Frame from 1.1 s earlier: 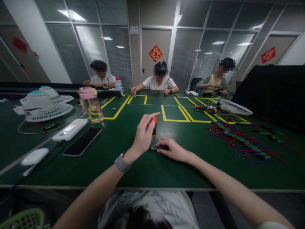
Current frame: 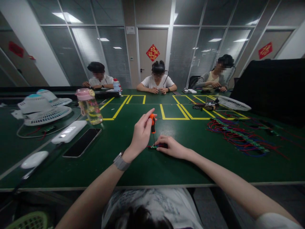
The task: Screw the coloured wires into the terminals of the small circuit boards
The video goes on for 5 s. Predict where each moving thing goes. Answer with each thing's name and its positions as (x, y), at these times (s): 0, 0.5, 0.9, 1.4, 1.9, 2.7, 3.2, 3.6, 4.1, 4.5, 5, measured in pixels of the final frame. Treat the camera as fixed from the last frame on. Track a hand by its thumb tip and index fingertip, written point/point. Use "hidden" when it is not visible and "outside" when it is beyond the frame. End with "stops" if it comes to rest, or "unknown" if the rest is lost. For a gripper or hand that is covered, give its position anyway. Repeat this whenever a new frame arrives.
left hand: (152, 119)/(155, 109) (154, 119)/(159, 116) (154, 119)/(156, 112) (154, 120)/(156, 113) (158, 122)/(159, 116) (151, 119)/(156, 110) (152, 119)/(156, 111) (158, 122)/(159, 115) (154, 120)/(156, 111) (154, 120)/(157, 113) (156, 122)/(157, 116)

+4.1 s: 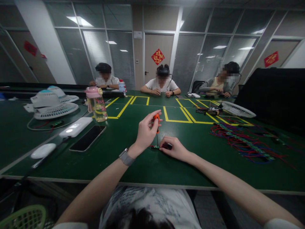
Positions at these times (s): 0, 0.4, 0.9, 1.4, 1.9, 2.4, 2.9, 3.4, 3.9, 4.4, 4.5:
orange and black screwdriver: (157, 129) (158, 130) (157, 130) (157, 129) (156, 129) (155, 129) (149, 122) (147, 140) (144, 140) (135, 128) (135, 128)
left hand: (159, 120)/(162, 111) (159, 120)/(163, 113) (161, 121)/(163, 116) (159, 119)/(159, 112) (157, 119)/(161, 111) (156, 118)/(156, 112) (158, 120)/(157, 118) (156, 149)/(156, 147) (158, 150)/(157, 142) (149, 126)/(148, 127) (149, 126)/(148, 128)

